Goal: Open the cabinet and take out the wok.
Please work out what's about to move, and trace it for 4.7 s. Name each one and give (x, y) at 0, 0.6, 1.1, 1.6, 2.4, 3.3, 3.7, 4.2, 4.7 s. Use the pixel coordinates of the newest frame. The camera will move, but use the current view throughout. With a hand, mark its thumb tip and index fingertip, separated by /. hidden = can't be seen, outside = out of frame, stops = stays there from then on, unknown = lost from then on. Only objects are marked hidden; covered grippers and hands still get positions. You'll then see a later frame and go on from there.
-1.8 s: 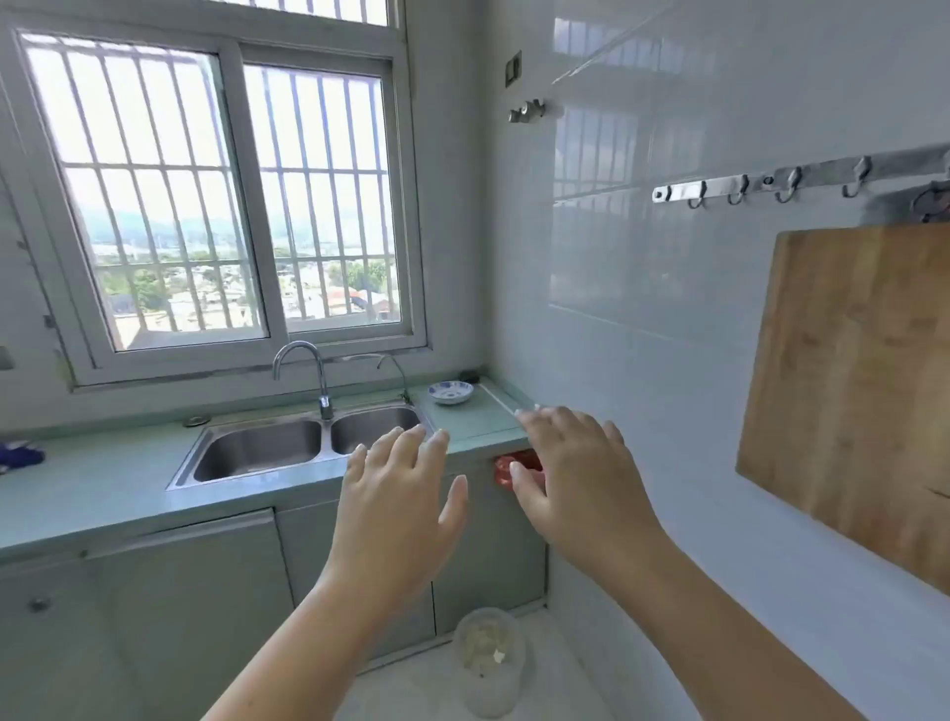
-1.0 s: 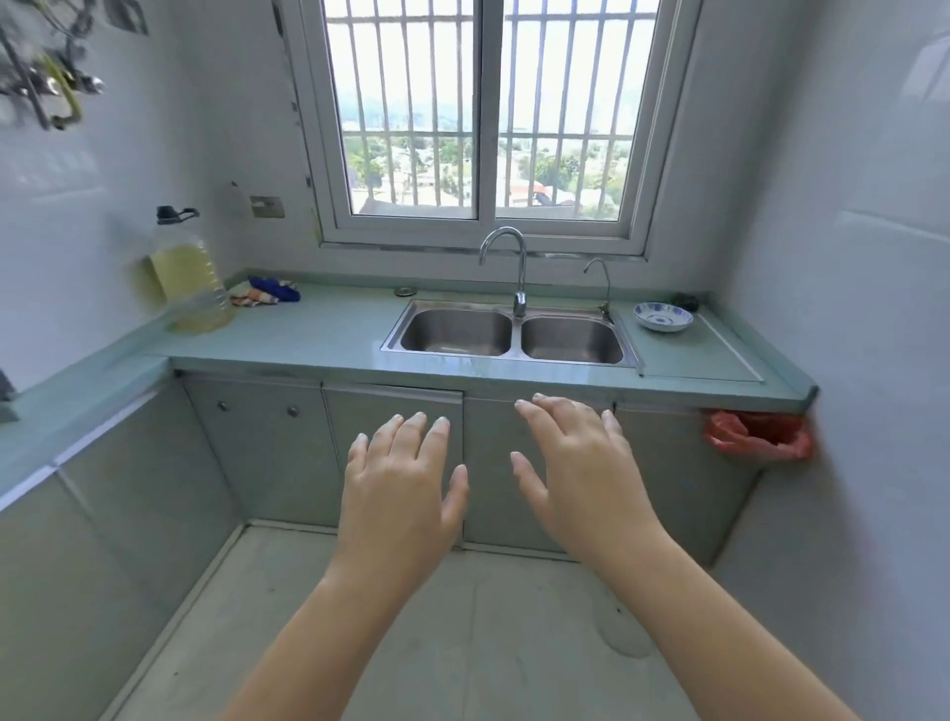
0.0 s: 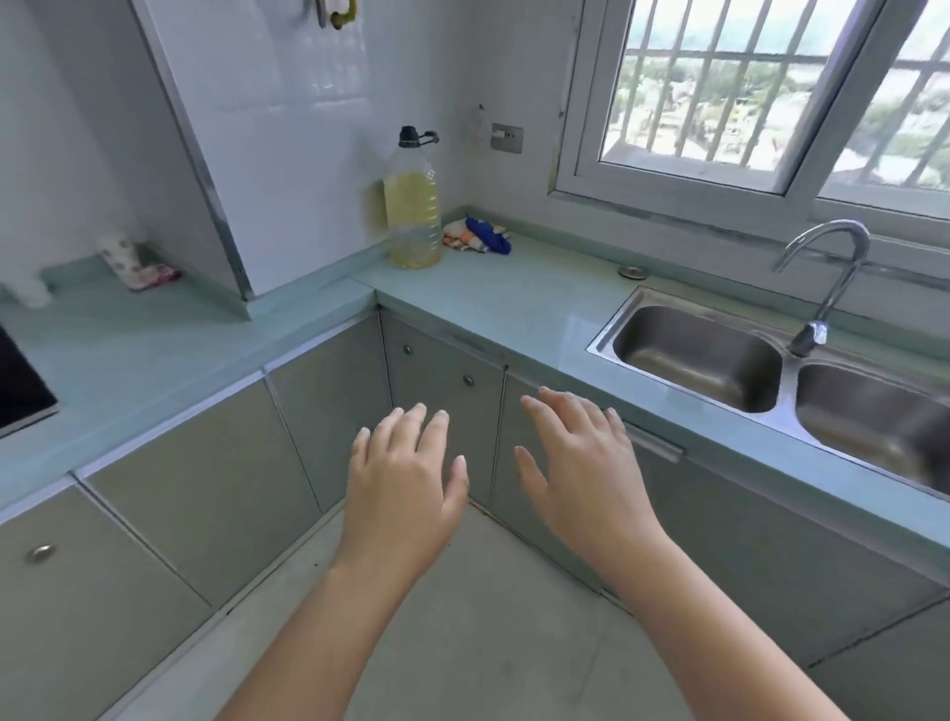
grey-green cabinet door: (215, 483) (215, 483) (215, 483) (215, 483) (215, 483) (217, 483) (219, 492) (223, 509) (206, 538)
left hand: (456, 466)/(436, 445) (252, 408)/(235, 382) (266, 320)/(257, 326) (250, 353)/(243, 354) (253, 367)/(243, 363) (269, 385)/(260, 379) (274, 401)/(266, 401) (277, 435)/(267, 436) (249, 482)/(243, 484)
right hand: (522, 459)/(532, 413) (280, 362)/(286, 338) (273, 298)/(275, 298) (267, 336)/(263, 331) (262, 363)/(255, 351) (261, 376)/(242, 357) (238, 378)/(215, 364) (212, 403)/(194, 381) (181, 432)/(158, 406)

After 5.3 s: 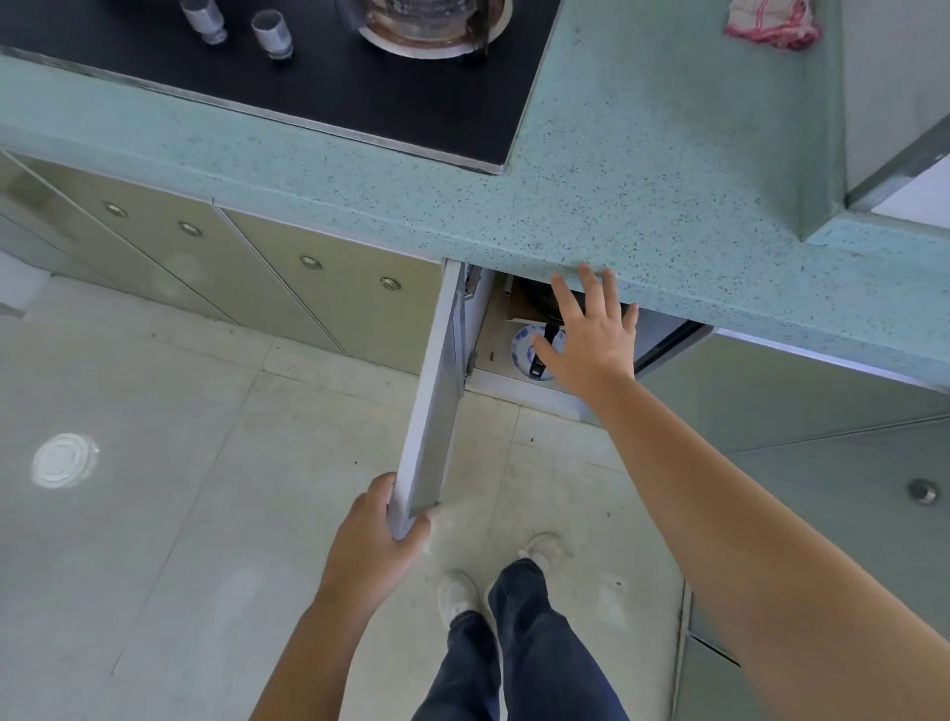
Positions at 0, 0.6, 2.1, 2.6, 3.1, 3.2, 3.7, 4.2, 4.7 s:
grey-green cabinet door: (433, 404) (408, 401) (397, 356) stops
black wok with long handle: (546, 300) (546, 300) (546, 300) (546, 300) (546, 300) (560, 320) (562, 319) (561, 320) (556, 328)
left hand: (428, 504)/(400, 468) (380, 496)/(331, 452) (525, 355)/(518, 335) (532, 351)/(526, 338) (544, 357)/(534, 342) (547, 359)/(541, 346) (548, 360)/(549, 356) (544, 360)/(550, 355) (542, 370)/(546, 368)
right hand: (535, 330)/(559, 269) (536, 331)/(560, 270) (549, 357)/(560, 337) (547, 347)/(558, 338) (542, 337)/(549, 335) (540, 337)/(542, 337) (535, 336)/(535, 342) (537, 335)/(535, 341) (532, 345)/(532, 349)

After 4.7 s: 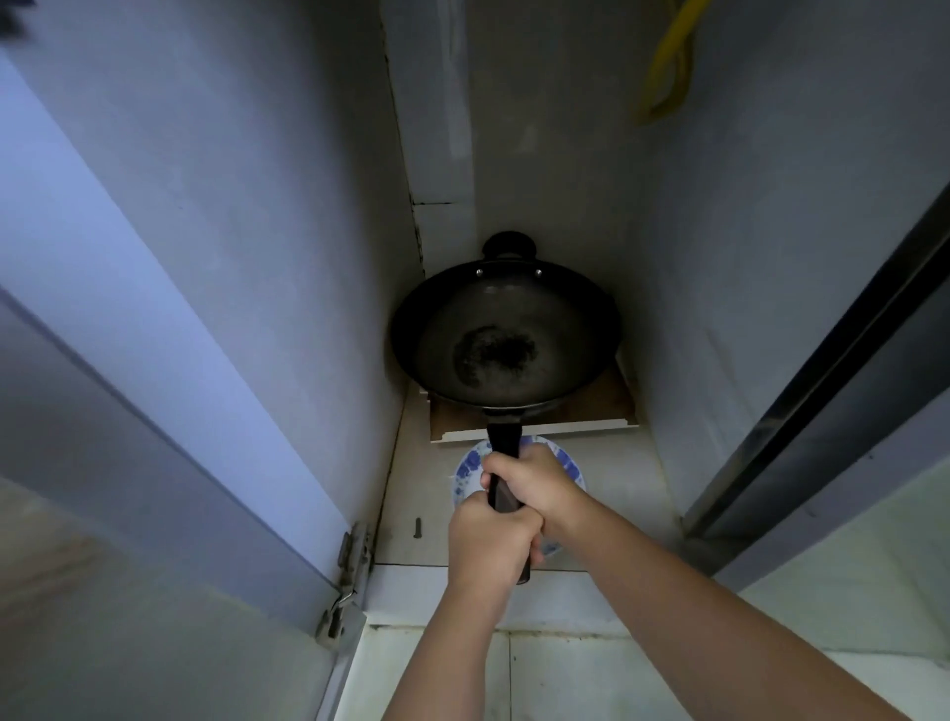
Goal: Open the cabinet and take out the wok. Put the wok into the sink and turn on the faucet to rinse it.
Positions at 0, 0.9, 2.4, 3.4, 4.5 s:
left hand: (523, 526)/(531, 517) (563, 677)/(569, 662) unknown
right hand: (481, 469)/(483, 476) (492, 564)/(495, 594) unknown

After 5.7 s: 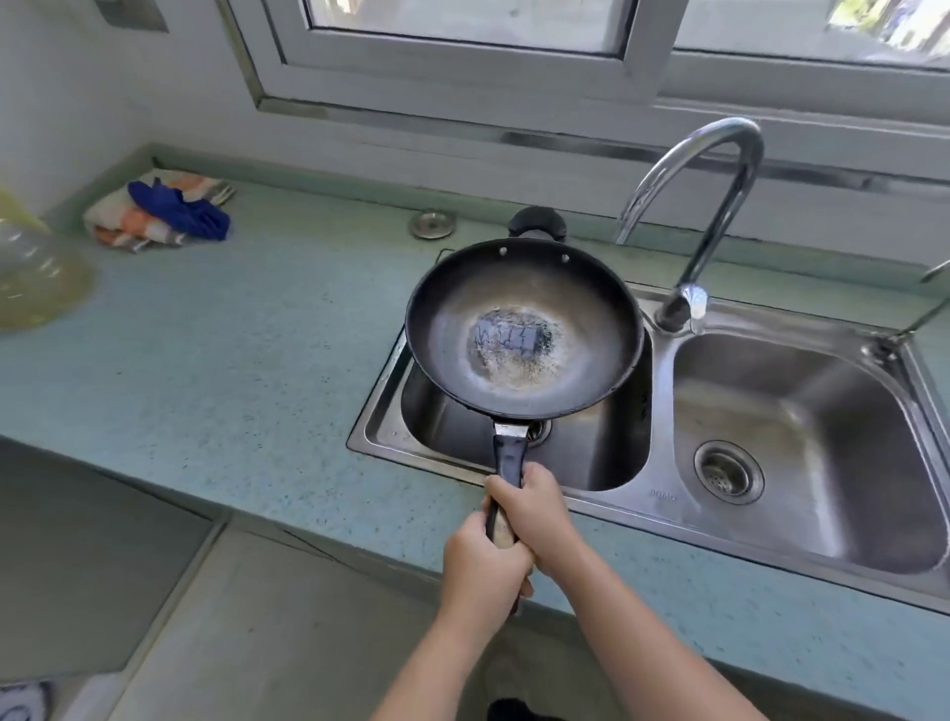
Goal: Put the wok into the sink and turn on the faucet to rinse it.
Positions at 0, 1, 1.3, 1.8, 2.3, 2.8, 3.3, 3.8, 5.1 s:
black wok with long handle: (524, 330) (533, 357) stops
left hand: (521, 542)/(524, 541) (509, 553)/(508, 544) (518, 561)/(503, 555) (523, 510)/(491, 458) (582, 479)/(565, 444) (631, 438)/(628, 419) (646, 408)/(639, 399) (644, 402)/(639, 389) (518, 502)/(518, 459)
right hand: (483, 486)/(496, 489) (480, 495)/(490, 505) (480, 494)/(499, 503) (526, 467)/(541, 462) (637, 436)/(661, 421) (697, 374)/(718, 353) (686, 351)/(690, 319) (695, 350)/(697, 311) (578, 470)/(600, 432)

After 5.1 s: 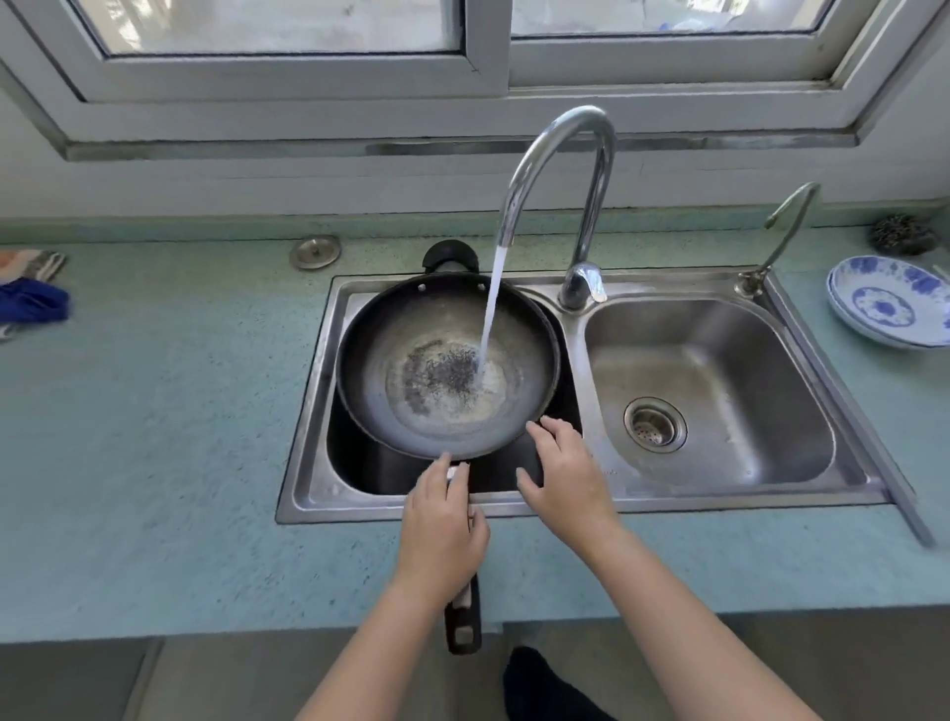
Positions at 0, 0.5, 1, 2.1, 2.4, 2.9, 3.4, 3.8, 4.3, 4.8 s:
black wok with long handle: (448, 367) (448, 367) (447, 368) (450, 360) (444, 365) (436, 363) (433, 379) (445, 385) (442, 386) (454, 376)
left hand: (472, 526)/(462, 481) (465, 576)/(461, 541) (477, 578)/(461, 536) (468, 550)/(448, 516) (463, 559)/(448, 516) (458, 567)/(436, 508) (464, 592)/(433, 529) (465, 602)/(450, 542) (457, 592)/(448, 547) (457, 609)/(462, 572)
right hand: (521, 475)/(533, 431) (468, 547)/(480, 500) (458, 540)/(461, 514) (432, 519)/(445, 534) (432, 524)/(428, 530) (430, 524)/(420, 537) (428, 554)/(418, 560) (434, 551)/(429, 554) (428, 546)/(429, 556) (445, 537)/(450, 543)

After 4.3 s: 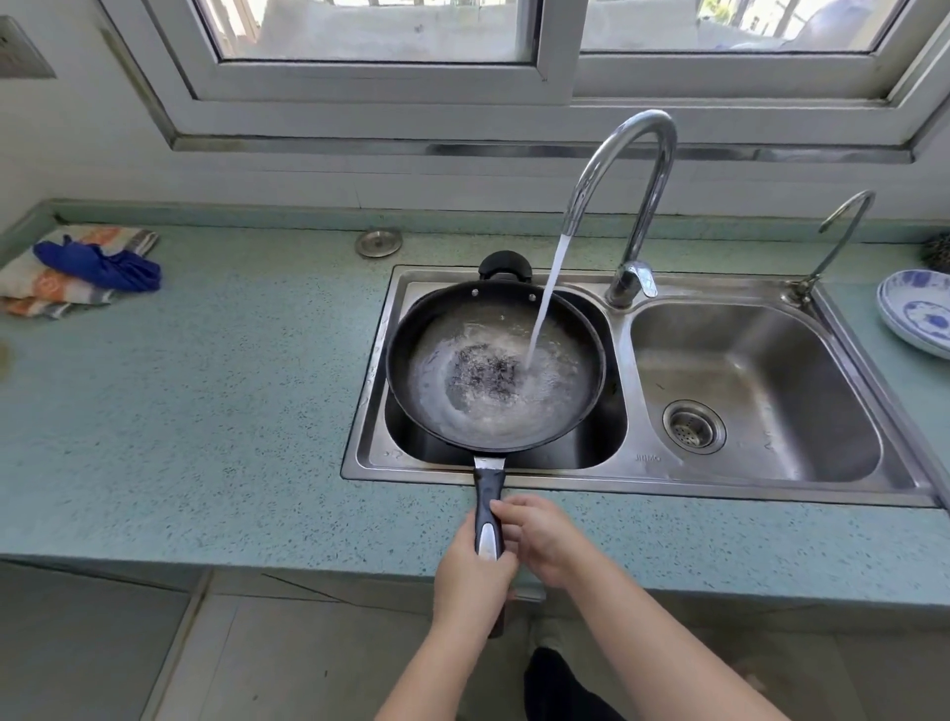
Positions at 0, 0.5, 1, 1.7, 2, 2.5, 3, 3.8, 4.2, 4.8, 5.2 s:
black wok with long handle: (496, 367) (508, 357) (517, 355) (502, 366) (514, 348) (539, 329) (525, 326) (506, 332) (509, 331) (525, 329) (524, 330)
left hand: (511, 545)/(503, 506) (511, 561)/(516, 528) (520, 573)/(520, 537) (479, 556)/(473, 530) (480, 552)/(491, 513) (523, 548)/(528, 524) (536, 542)/(536, 515) (519, 536)/(518, 534) (530, 542)/(531, 540) stops
right hand: (483, 506)/(485, 513) (500, 497)/(505, 503) (501, 485)/(481, 498) (478, 491)/(467, 500) (477, 481)/(468, 493) (508, 464)/(521, 474) (512, 461)/(514, 462) (493, 463)/(498, 466) (496, 464)/(505, 466) (501, 457)/(509, 464) (501, 459)/(507, 471)

